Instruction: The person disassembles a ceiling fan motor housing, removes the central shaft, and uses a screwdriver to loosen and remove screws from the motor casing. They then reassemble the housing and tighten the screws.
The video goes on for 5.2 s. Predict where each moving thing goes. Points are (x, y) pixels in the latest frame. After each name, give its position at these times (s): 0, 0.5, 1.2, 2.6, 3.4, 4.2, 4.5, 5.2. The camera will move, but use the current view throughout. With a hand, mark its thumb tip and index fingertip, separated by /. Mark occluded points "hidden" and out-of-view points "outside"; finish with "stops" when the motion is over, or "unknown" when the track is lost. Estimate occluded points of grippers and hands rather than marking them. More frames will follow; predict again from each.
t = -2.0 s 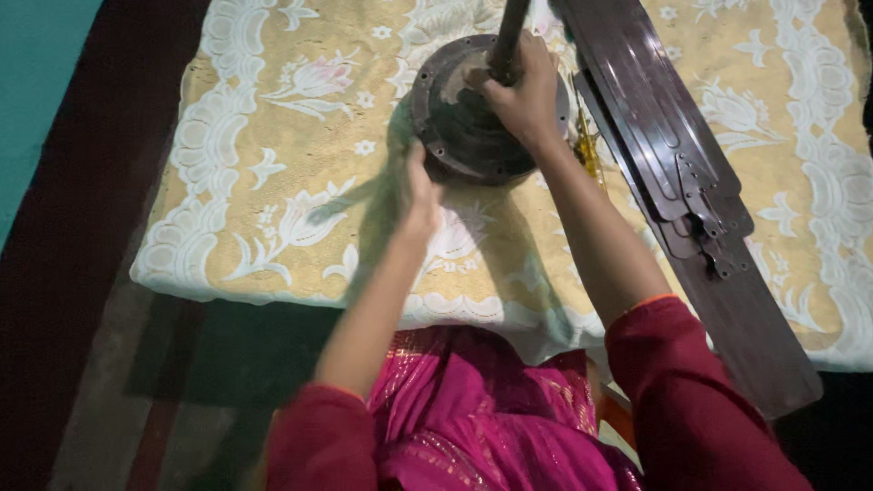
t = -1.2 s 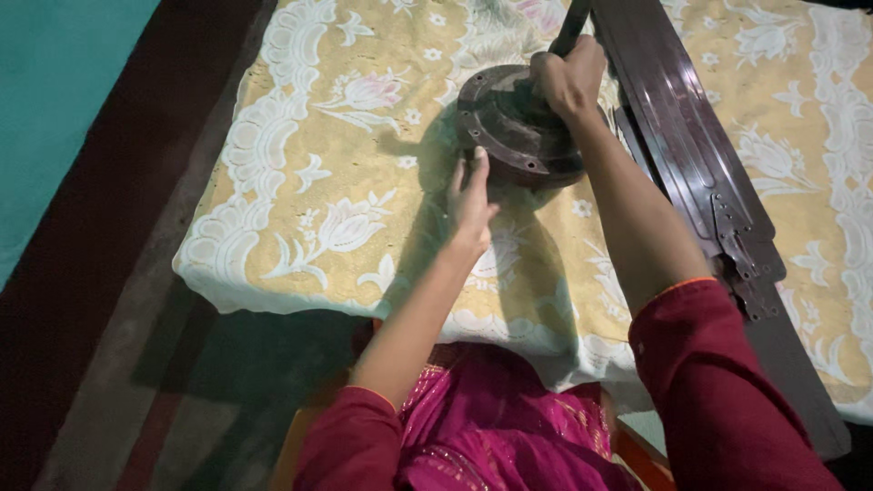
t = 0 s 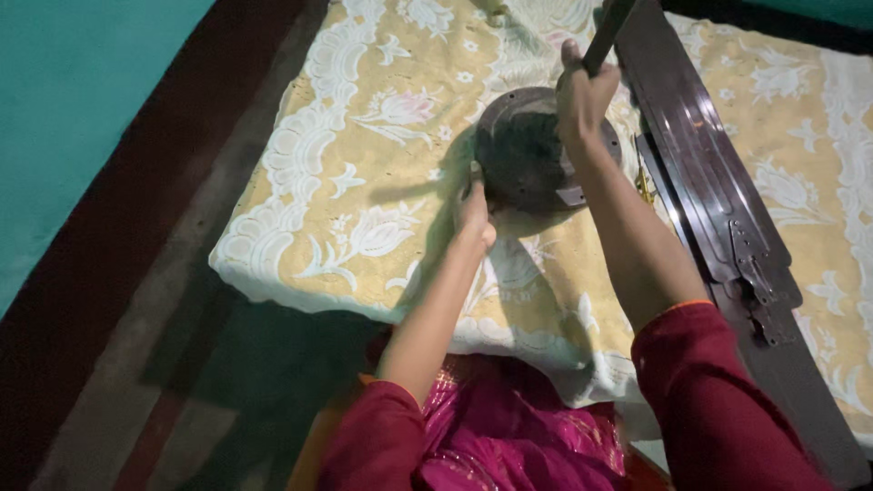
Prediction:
left hand: (474, 168)/(481, 171) (474, 162)/(477, 165) (478, 167)/(486, 170) (479, 169)/(489, 175) (436, 143)/(451, 135) (465, 141)/(451, 137) (482, 145)/(456, 140) (484, 161)/(472, 145)
right hand: (574, 42)/(578, 71) (570, 49)/(569, 80) (585, 50)/(583, 88) (583, 58)/(579, 95) (610, 113)/(617, 83) (595, 132)/(597, 120) (587, 131)/(589, 116) (598, 139)/(604, 119)

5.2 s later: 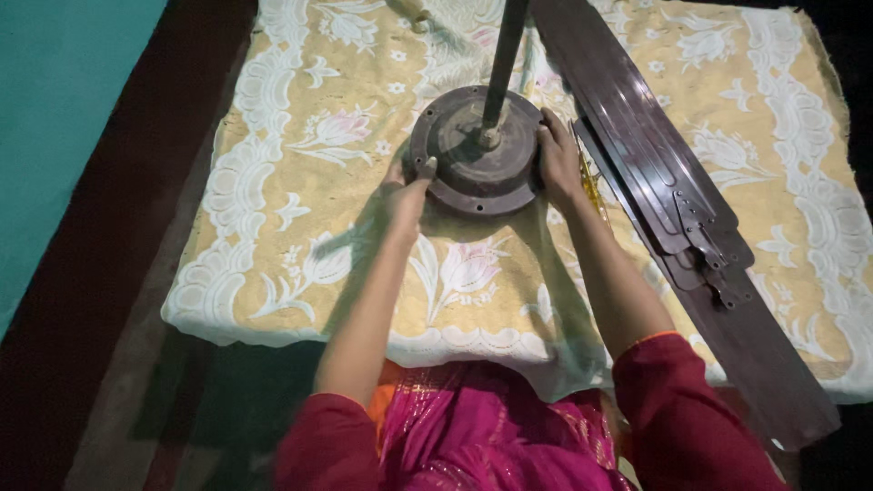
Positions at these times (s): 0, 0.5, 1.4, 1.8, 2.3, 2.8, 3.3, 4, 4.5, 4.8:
small dark screw: hidden hidden hidden hidden (579, 181) (496, 198) (497, 204) (504, 189) (499, 198) (499, 195)
left hand: (433, 163)/(421, 149) (488, 149)/(439, 97) (497, 131)/(472, 99) (499, 125)/(478, 105) (459, 120)/(489, 101) (455, 122)/(487, 102) (447, 117)/(492, 98) (462, 121)/(491, 94) stops
right hand: (540, 124)/(545, 103) (559, 121)/(557, 101) (602, 167)/(601, 159) (580, 184)/(574, 173) (589, 183)/(584, 169) (504, 200)/(499, 193) (504, 205)/(500, 197) (523, 191)/(507, 185) (503, 203)/(497, 194) (511, 194)/(500, 189)

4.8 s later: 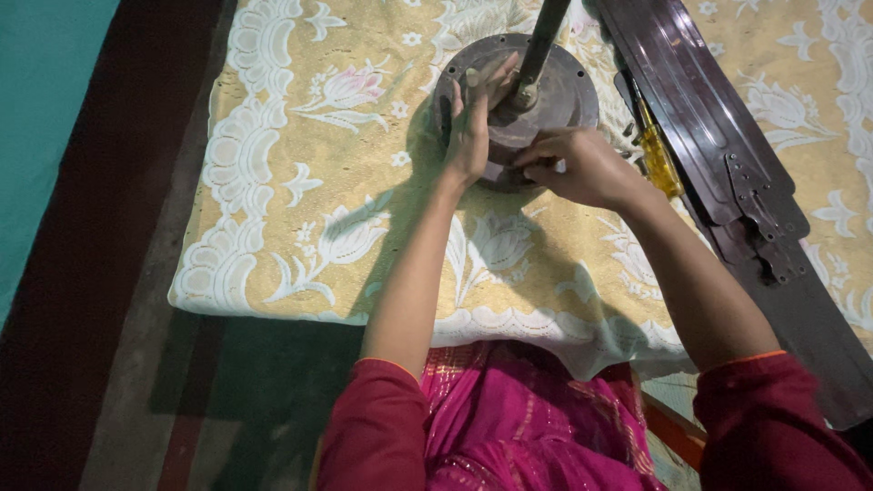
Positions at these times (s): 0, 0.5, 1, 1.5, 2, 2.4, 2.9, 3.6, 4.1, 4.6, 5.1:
yellow-handled screwdriver: (652, 143) (652, 143) (647, 137) (634, 112) (639, 166) (639, 160) (624, 151) (611, 148) (610, 148) (610, 122) (589, 114)
left hand: (473, 84)/(510, 54) (484, 90)/(504, 54) (469, 100)/(474, 81) (507, 185)/(515, 149) (505, 174)/(512, 132) (544, 178)/(545, 153) (572, 167)/(570, 152) (562, 162)/(563, 150) (556, 168)/(558, 154) (548, 146)/(548, 129) (547, 149)/(538, 135)
right hand: (531, 171)/(519, 165) (560, 159)/(547, 143) (642, 147)/(656, 137) (651, 132)/(647, 109) (667, 164)/(658, 155) (675, 153)/(659, 140) (648, 128)/(636, 116) (631, 129)/(633, 111) (632, 125)/(627, 107) (639, 102)/(622, 49) (606, 71)/(614, 63)

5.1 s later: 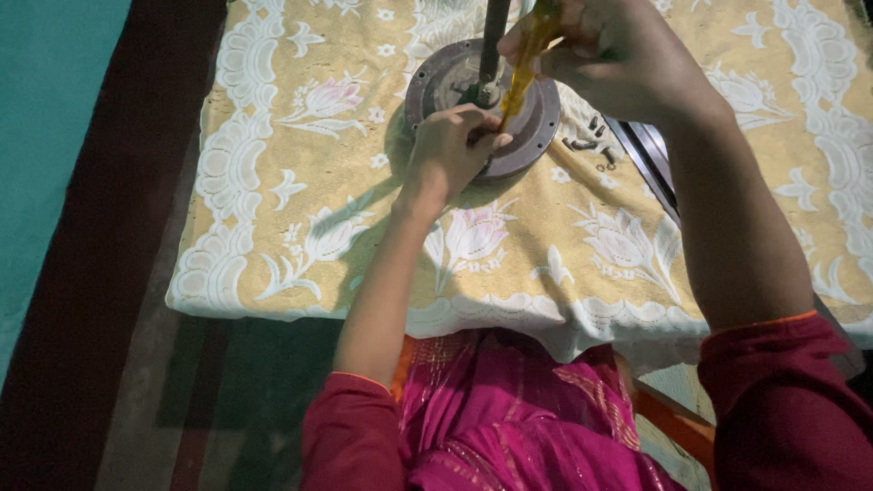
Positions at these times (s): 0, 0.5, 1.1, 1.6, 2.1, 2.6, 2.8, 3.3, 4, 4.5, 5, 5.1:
yellow-handled screwdriver: (516, 93) (515, 95) (512, 94) (507, 88) (498, 83) (493, 84) (493, 96) (491, 88) (488, 91) (484, 95) (493, 99) (485, 78)
small dark screw: hidden hidden hidden hidden hidden hidden hidden (480, 172) (473, 181) (475, 193) (475, 186) (475, 185)
left hand: (507, 138)/(499, 127) (503, 134)/(497, 121) (502, 135)/(494, 130) (516, 129)/(502, 98) (509, 102)/(512, 81) (506, 101)/(509, 84) (520, 105)/(508, 87) (509, 98)/(508, 70) (514, 112)/(507, 95) (508, 121)/(498, 86) (513, 112)/(506, 90) (512, 110)/(501, 99)
right hand: (540, 59)/(544, 50) (539, 64)/(525, 49) (531, 64)/(509, 25) (512, 61)/(505, 20) (507, 66)/(491, 23) (500, 64)/(476, 26) (486, 72)/(492, 26) (487, 67)/(504, 17) (502, 92)/(476, 20) (501, 84)/(482, 11) (479, 87)/(507, 25) (479, 84)/(493, 11)

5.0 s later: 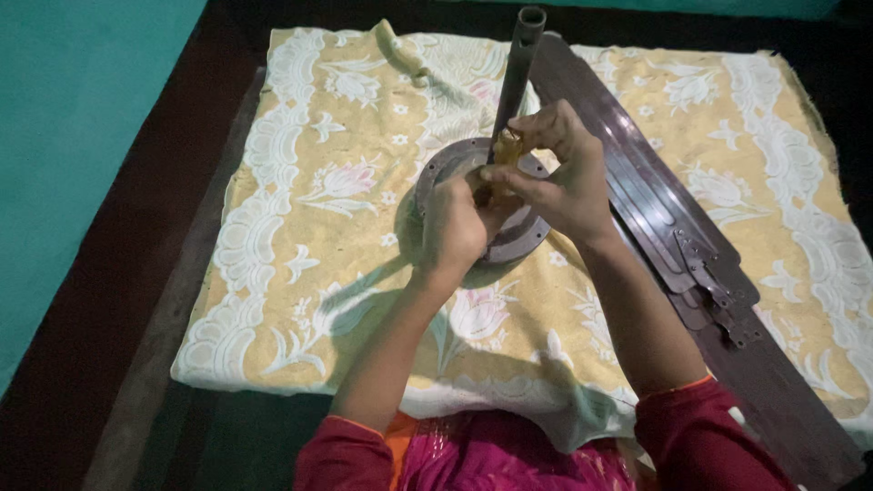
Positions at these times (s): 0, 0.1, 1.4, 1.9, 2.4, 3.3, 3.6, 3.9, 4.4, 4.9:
yellow-handled screwdriver: (502, 180) (497, 165) (503, 173) (499, 179) (489, 189) (488, 189) (491, 193) (489, 189) stops
left hand: (519, 190)/(513, 172) (518, 189)/(508, 179) (508, 190)/(507, 180) (500, 195)/(505, 180) (504, 203)/(497, 184) (500, 203)/(489, 186) (506, 208)/(487, 192) stops
right hand: (490, 170)/(515, 123) (492, 170)/(505, 115) (498, 152)/(492, 112) (494, 164)/(491, 112) (475, 168)/(495, 123) (483, 178)/(479, 127) (500, 182)/(475, 138) (501, 176)/(478, 133) (507, 170)/(487, 132) (507, 174)/(486, 135)

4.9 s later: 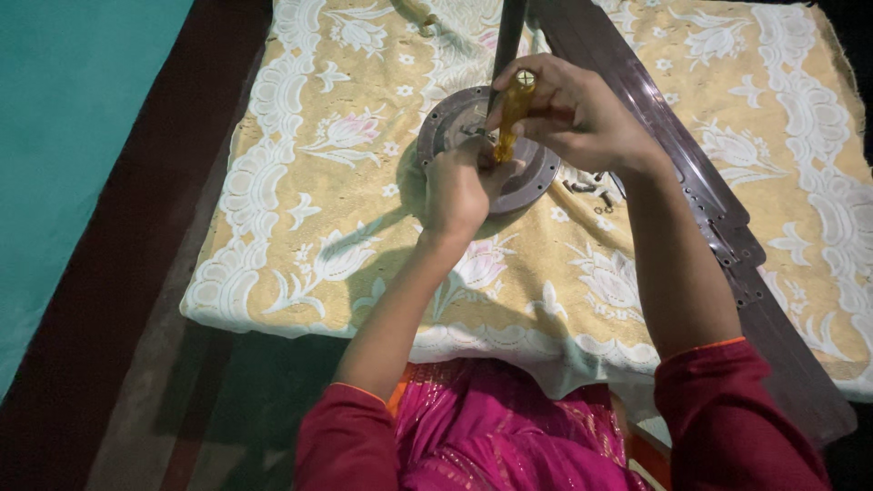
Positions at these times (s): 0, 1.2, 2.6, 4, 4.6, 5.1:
yellow-handled screwdriver: (505, 142) (508, 142) (499, 154) (508, 156) (510, 162) (511, 151)
left hand: (518, 161)/(500, 156) (517, 159)/(502, 154) (530, 161)/(508, 133) (489, 229)/(449, 127) (497, 224)/(456, 126) (501, 222)/(460, 128)
right hand: (521, 129)/(501, 84) (527, 121)/(507, 81) (512, 135)/(498, 81) (509, 65)/(513, 112) (533, 54)/(527, 102) (549, 28)/(537, 64)

